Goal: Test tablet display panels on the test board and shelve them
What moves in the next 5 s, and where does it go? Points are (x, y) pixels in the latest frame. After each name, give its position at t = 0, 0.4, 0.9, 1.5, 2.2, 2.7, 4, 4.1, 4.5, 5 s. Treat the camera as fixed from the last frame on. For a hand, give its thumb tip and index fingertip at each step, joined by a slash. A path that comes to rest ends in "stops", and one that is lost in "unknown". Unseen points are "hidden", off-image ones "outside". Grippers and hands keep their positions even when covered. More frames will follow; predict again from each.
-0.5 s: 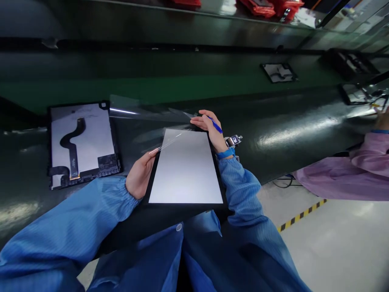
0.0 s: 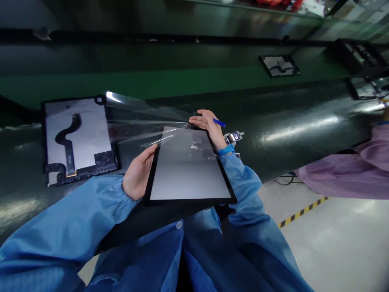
tablet display panel: (188, 162) (187, 163) (188, 163) (188, 165) (187, 164) (187, 164) (185, 159) (185, 160) (186, 161) (177, 165)
blue marker pen: (219, 122) (225, 123) (227, 124) (233, 125) (216, 127) (217, 127) (237, 158) (215, 171) (197, 186) (239, 180)
clear protective film: (146, 123) (146, 116) (142, 110) (136, 108) (137, 118) (136, 116) (185, 159) (185, 160) (186, 161) (177, 164)
right hand: (203, 108)/(199, 113) (209, 107)/(203, 110) (211, 106)/(205, 109) (224, 102)/(211, 106) (201, 128)/(203, 105) (201, 129)/(204, 106) (222, 136)/(225, 128) (193, 169)/(196, 145) (186, 177)/(182, 176) (236, 162)/(230, 160)

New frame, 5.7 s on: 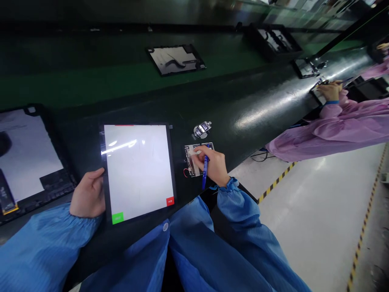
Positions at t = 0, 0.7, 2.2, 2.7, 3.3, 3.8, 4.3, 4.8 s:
blue marker pen: (205, 172) (198, 165) (213, 148) (214, 149) (244, 137) (242, 108) (238, 112) (272, 106)
black foam tray: (274, 41) (274, 41) (274, 41) (274, 41) (274, 41) (278, 40) (261, 45) (265, 57)
tablet display panel: (281, 40) (281, 40) (281, 40) (281, 40) (281, 40) (289, 37) (275, 42) (293, 51)
tablet display panel: (268, 40) (268, 40) (268, 40) (268, 40) (268, 40) (267, 37) (249, 43) (246, 53)
left hand: (109, 171)/(115, 167) (104, 165)/(102, 155) unknown
right hand: (194, 155)/(194, 153) (195, 154)/(194, 153) (210, 131)/(209, 126) (213, 135)/(209, 129) (246, 121)/(238, 119) (248, 99)/(243, 101) (245, 101)/(241, 103) (282, 99)/(287, 95)

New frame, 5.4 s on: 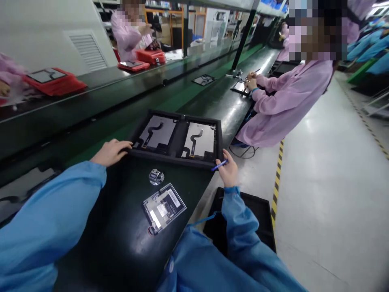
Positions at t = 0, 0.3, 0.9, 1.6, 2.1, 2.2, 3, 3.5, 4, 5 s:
blue marker pen: (219, 165) (219, 199) (219, 198) (225, 186) (180, 239) (170, 245) (125, 262) (107, 208) (101, 237) (159, 204)
black foam tray: (177, 140) (181, 151) (182, 151) (179, 147) (176, 146) stops
tablet display panel: (200, 142) (204, 159) (205, 158) (189, 132) (98, 233) (96, 235) (99, 229) stops
left hand: (128, 151)/(132, 151) (177, 158)/(178, 158) (193, 167)/(189, 165) (168, 154)/(170, 146) (76, 267)/(74, 246) (77, 271)/(62, 250) (83, 279)/(68, 256) (82, 275)/(70, 250) (95, 253)/(108, 246) (138, 219)/(142, 216)
right hand: (218, 160)/(223, 150) (217, 188)/(228, 177) (217, 186)/(227, 176) (219, 177)/(228, 167) (154, 215)/(156, 220) (139, 225)/(146, 232) (102, 260)/(112, 267) (96, 213)/(90, 212) (73, 260)/(100, 234) (147, 202)/(147, 202)

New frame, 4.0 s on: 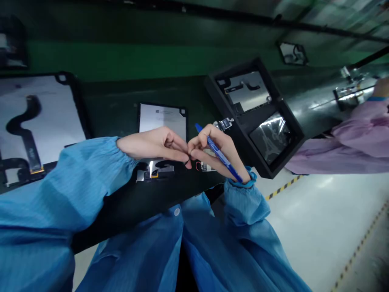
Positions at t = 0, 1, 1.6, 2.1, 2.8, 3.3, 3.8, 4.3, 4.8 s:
blue marker pen: (218, 152) (222, 156) (221, 156) (221, 156) (212, 155) (200, 166) (218, 165) (227, 158) (228, 157)
tablet display panel: (162, 140) (162, 140) (162, 140) (162, 140) (162, 140) (164, 143) (174, 139) (173, 146) (155, 151)
clear protective film: hidden hidden hidden hidden hidden hidden hidden (179, 146) (157, 150)
left hand: (190, 159)/(195, 161) (195, 154)/(196, 153) (196, 154)/(197, 154) (196, 155)/(196, 154) (196, 154)/(197, 153) (139, 155)/(133, 149) (161, 140)/(160, 139) (137, 123)/(155, 128) (135, 145)/(132, 135)
right hand: (191, 153)/(205, 147) (213, 146)/(212, 146) (212, 146)/(212, 146) (212, 146)/(212, 147) (203, 149)/(206, 148) (185, 184)/(194, 141) (197, 167)/(207, 128) (212, 145)/(213, 123) (223, 146)/(219, 151)

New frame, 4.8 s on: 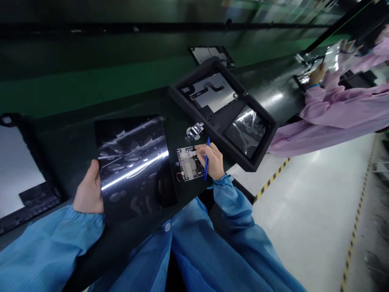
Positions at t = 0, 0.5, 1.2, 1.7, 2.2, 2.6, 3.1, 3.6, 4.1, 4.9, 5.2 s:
blue marker pen: (207, 159) (210, 161) (175, 180) (186, 175) (174, 177) (196, 164) (188, 172) (212, 177) (179, 127) (179, 121) (179, 122)
tablet display panel: (135, 169) (138, 167) (143, 163) (145, 164) (146, 164) (147, 165) (153, 166) (155, 170) (156, 173) (158, 174) (160, 172)
clear protective film: (135, 169) (136, 166) (139, 162) (143, 163) (144, 163) (145, 163) (141, 166) (130, 172) (115, 179) (88, 136) (91, 137)
right hand: (199, 150)/(197, 155) (198, 153)/(195, 154) (155, 175)/(177, 143) (169, 168)/(186, 139) (149, 179)/(183, 138) (177, 151)/(191, 124) (170, 159)/(173, 162) (190, 166)/(193, 171) (141, 134)/(143, 116) (166, 104)/(155, 111) (168, 102)/(154, 115)

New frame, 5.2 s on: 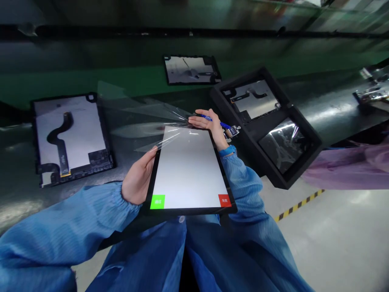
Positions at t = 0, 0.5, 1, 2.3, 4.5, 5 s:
blue marker pen: (219, 122) (218, 121) (232, 133) (237, 164) (243, 153) (266, 160)
tablet display panel: (190, 165) (187, 165) (177, 161) (171, 160) (233, 50) (238, 54)
tablet display panel: (253, 100) (253, 100) (253, 100) (253, 100) (253, 100) (263, 103)
clear protective film: (144, 122) (150, 120) (173, 164) (171, 159) hidden hidden
left hand: (160, 150)/(179, 147) (159, 149)/(177, 147) (152, 150)/(164, 147) (150, 156)/(146, 155) (240, 70)/(241, 59) (255, 102)/(256, 102)
right hand: (216, 102)/(197, 112) (216, 102)/(198, 111) (229, 107)/(218, 111) (230, 154)/(225, 153) (239, 142)/(242, 127) (270, 147)/(269, 136)

